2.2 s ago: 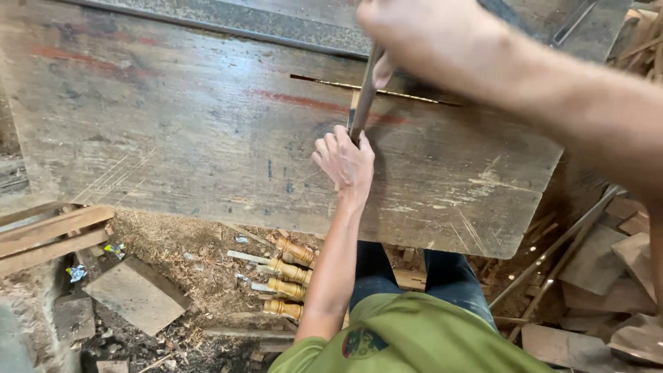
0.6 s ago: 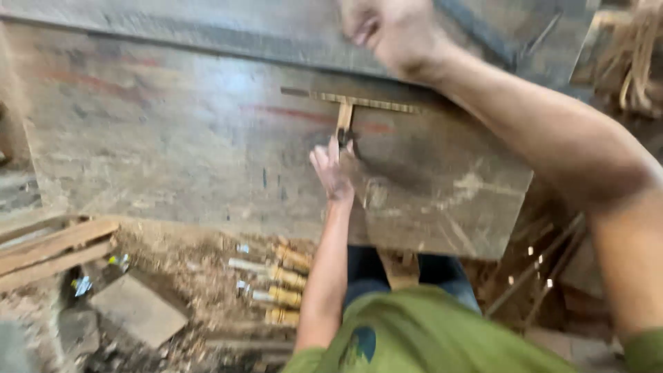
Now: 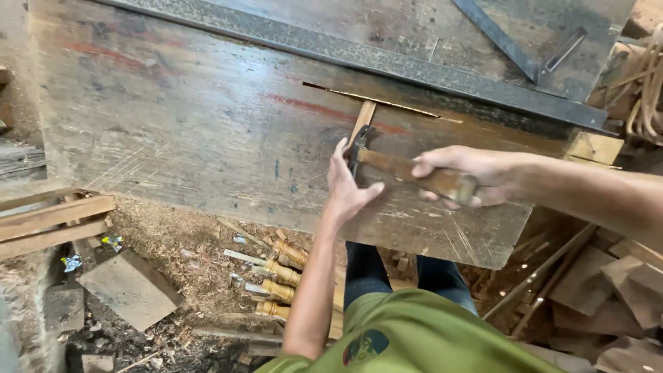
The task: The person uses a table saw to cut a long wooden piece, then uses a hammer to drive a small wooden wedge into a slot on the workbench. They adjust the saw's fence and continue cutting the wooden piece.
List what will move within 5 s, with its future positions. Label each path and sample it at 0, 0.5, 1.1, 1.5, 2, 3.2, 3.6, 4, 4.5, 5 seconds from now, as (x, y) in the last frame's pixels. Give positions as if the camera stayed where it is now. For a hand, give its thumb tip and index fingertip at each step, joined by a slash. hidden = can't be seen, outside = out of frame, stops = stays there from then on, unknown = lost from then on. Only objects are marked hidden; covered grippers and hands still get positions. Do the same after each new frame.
claw hammer: (399, 169) (412, 197) (454, 288) (474, 280) (437, 262) (423, 261) (482, 197) (477, 190) stops
short wooden strip: (362, 124) (359, 126) (389, 266) (376, 265) (379, 250) (379, 250) (350, 216) (347, 139) (356, 133) (357, 133)
left hand: (381, 191)/(344, 140) (352, 176)/(339, 161) (371, 277)/(371, 283) (379, 286)/(374, 284) (385, 268)/(373, 265) (383, 269)/(373, 265) (369, 237)/(343, 229) (349, 166)/(339, 154) (359, 159)/(340, 143) (356, 161)/(344, 149)
right hand: (412, 169)/(414, 184) (419, 209)/(413, 217) (524, 314)/(495, 273) (526, 327)/(511, 303) (460, 287)/(459, 273) (455, 276)/(457, 265) (500, 223)/(514, 210) (490, 209)/(501, 193) stops

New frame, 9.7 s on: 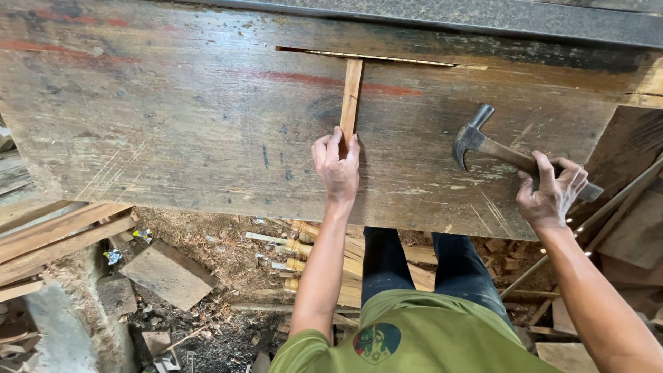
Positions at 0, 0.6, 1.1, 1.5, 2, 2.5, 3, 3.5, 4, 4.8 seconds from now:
claw hammer: (507, 154) (506, 154) (507, 155) (507, 155) (507, 151) (516, 145) (467, 108) (448, 108) (479, 113) (488, 96)
left hand: (352, 138)/(338, 128) (353, 137)/(338, 128) (354, 137)/(337, 127) (354, 137)/(339, 127) (355, 134)/(338, 126) (358, 128)/(340, 123) (358, 127)/(341, 122) (357, 127)/(342, 121) (353, 126)/(340, 122) (353, 124)/(340, 119)
right hand: (528, 173)/(535, 153) (529, 175)/(535, 154) (533, 177)/(536, 153) (532, 177)/(536, 153) (527, 171)/(544, 157) (540, 175)/(552, 154) (485, 148)/(494, 136) (457, 151)/(473, 128) (468, 140)/(486, 143) (472, 120)/(488, 125)

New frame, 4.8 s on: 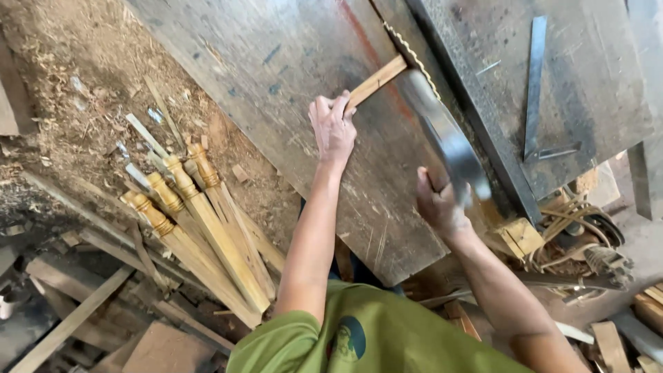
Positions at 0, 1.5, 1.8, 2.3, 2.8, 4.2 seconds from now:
claw hammer: (445, 166) (396, 179) (384, 141) (380, 146) (343, 180) hidden
short wooden strip: (372, 85) (363, 93) (364, 95) (363, 95) (364, 97) (385, 84)
left hand: (354, 106)/(348, 94) (334, 127)/(323, 114) (333, 129)/(323, 117) (333, 130)/(323, 118) (333, 129)/(324, 118) (525, 253)/(499, 231)
right hand: (425, 172)/(430, 184) (385, 187)/(374, 193) (371, 147)/(358, 153) (369, 151)/(355, 156) (333, 176)/(321, 183) unknown

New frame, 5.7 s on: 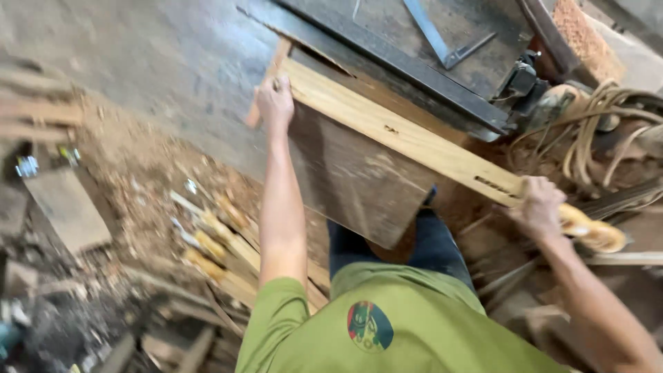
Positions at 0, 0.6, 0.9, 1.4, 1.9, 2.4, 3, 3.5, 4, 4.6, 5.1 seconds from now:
claw hammer: (547, 36) (547, 36) (547, 36) (547, 36) (547, 36) (547, 36) (547, 36) outside outside stops
long wooden post with turned end: (435, 151) (429, 137) (421, 130) (429, 135) (435, 128) (433, 130) (424, 194) (399, 205) (404, 208) (418, 199) (415, 199)
left hand: (283, 77)/(283, 91) (286, 64)/(283, 63) (286, 62)/(283, 60) (285, 63)/(283, 64) (281, 64)/(279, 63) (281, 69)/(279, 72) (368, 183)/(349, 221) (340, 195)/(334, 219) (344, 199)/(336, 223) (367, 187)/(344, 223) (369, 186)/(342, 223)
right hand: (500, 205)/(524, 185) (512, 201)/(526, 172) (514, 197)/(528, 173) (514, 197)/(526, 173) (508, 200)/(522, 171) (515, 204)/(520, 167) (522, 153)/(526, 125) outside outside (515, 9)/outside (531, 88)/(530, 52)

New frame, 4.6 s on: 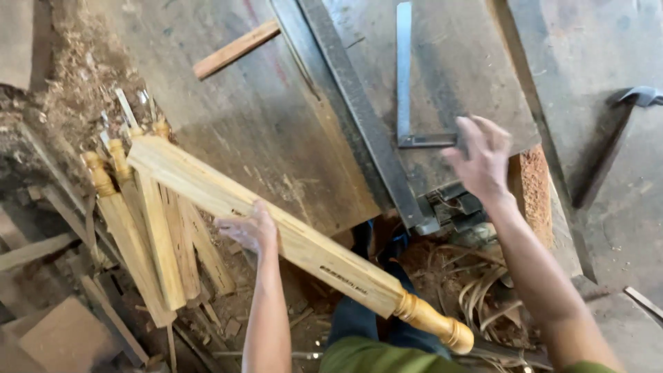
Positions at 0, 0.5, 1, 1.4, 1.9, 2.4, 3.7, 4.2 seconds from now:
claw hammer: (609, 143) (609, 143) (609, 143) (609, 143) (609, 143) (609, 143) (632, 133) (501, 93)
long wooden post with turned end: (300, 247) (298, 243) (299, 238) (261, 217) (275, 228) (291, 235) (311, 230) (311, 230)
metal try square: (405, 140) (405, 140) (405, 140) (405, 140) (405, 140) (438, 118) (448, 136) (448, 136)
left hand: (264, 206)/(220, 225) (263, 206)/(216, 223) (261, 193)/(215, 212) (227, 184)/(191, 206) (214, 179)/(181, 205) (228, 200)/(213, 202) (328, 37)/(324, 32) (351, 43)/(354, 47)
right hand: (476, 140)/(490, 127) (438, 214)/(454, 183) (486, 200)/(496, 184) (570, 175)/(568, 171) (549, 132)/(560, 125) (464, 118)/(463, 106) (612, 168)/(622, 170) (504, 145)/(497, 137)

